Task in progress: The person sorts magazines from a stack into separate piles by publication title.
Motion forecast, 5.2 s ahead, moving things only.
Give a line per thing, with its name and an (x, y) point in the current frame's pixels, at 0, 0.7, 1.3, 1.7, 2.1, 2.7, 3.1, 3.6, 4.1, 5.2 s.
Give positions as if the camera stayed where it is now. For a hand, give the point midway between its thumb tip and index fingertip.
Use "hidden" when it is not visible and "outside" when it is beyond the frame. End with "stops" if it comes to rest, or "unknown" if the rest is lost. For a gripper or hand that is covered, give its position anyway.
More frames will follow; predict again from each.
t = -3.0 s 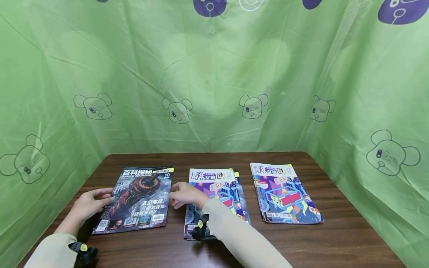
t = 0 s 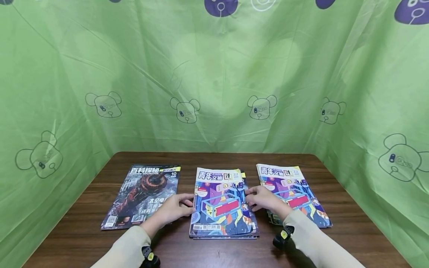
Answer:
colorful purple cartoon-cover magazine: (222, 201) (224, 200) (224, 200) (224, 199) (226, 197) (241, 192) (255, 190) (273, 189) (288, 192) (293, 195)
left hand: (194, 205) (198, 203) (199, 202) (198, 201) (201, 198) (216, 190) (230, 187) (247, 189) (263, 193) (269, 196)
right hand: (245, 198) (246, 198) (247, 197) (245, 197) (248, 196) (264, 189) (278, 186) (297, 185) (312, 187) (317, 191)

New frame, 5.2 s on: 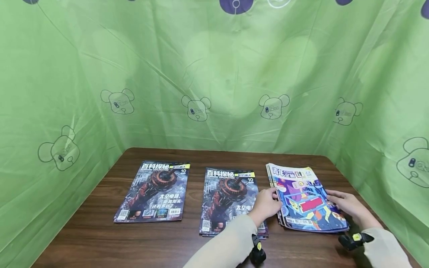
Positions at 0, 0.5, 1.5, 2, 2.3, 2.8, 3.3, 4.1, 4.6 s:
left hand: (279, 197) (278, 197) (253, 192) (230, 192) (219, 192) (206, 197) (203, 200) stops
right hand: (329, 194) (328, 196) (310, 191) (283, 192) (273, 196) (264, 203) (260, 202) stops

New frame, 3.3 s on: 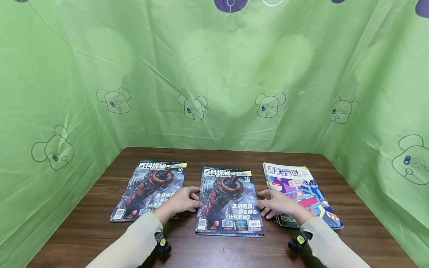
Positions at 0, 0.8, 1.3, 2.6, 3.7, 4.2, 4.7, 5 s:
dark sci-fi cover magazine: (229, 199) (229, 199) (230, 198) (210, 189) (167, 186) (154, 187) stops
left hand: (199, 199) (200, 200) (200, 199) (182, 185) (137, 182) (124, 184) (121, 187) (121, 188)
right hand: (256, 201) (255, 201) (255, 199) (237, 191) (192, 187) (180, 188) (177, 189) (176, 189)

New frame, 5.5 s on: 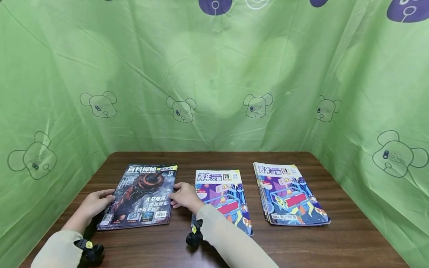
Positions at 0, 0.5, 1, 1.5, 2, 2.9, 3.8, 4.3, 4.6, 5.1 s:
left hand: (109, 193) (116, 186) (140, 184) (156, 187) (169, 189) (189, 197) (191, 198) (191, 200) (192, 202) (194, 203)
right hand: (168, 193) (171, 191) (181, 189) (194, 195) (216, 196) (242, 194) (244, 200) (243, 200) (243, 198) (242, 196)

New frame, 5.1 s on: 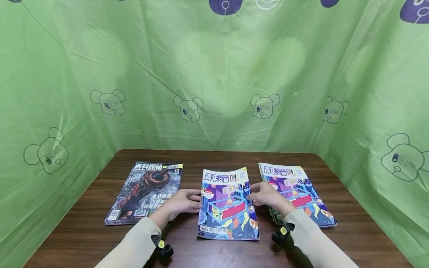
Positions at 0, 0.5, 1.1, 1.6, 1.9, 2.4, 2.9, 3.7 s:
colorful purple cartoon-cover magazine: (227, 203) (227, 201) (228, 202) (232, 196) (240, 193) (260, 190) (281, 191) (301, 193)
left hand: (199, 201) (200, 201) (203, 199) (207, 191) (214, 188) (235, 185) (255, 186) (276, 189)
right hand: (248, 196) (246, 193) (249, 191) (254, 186) (262, 183) (282, 182) (304, 183) (323, 185)

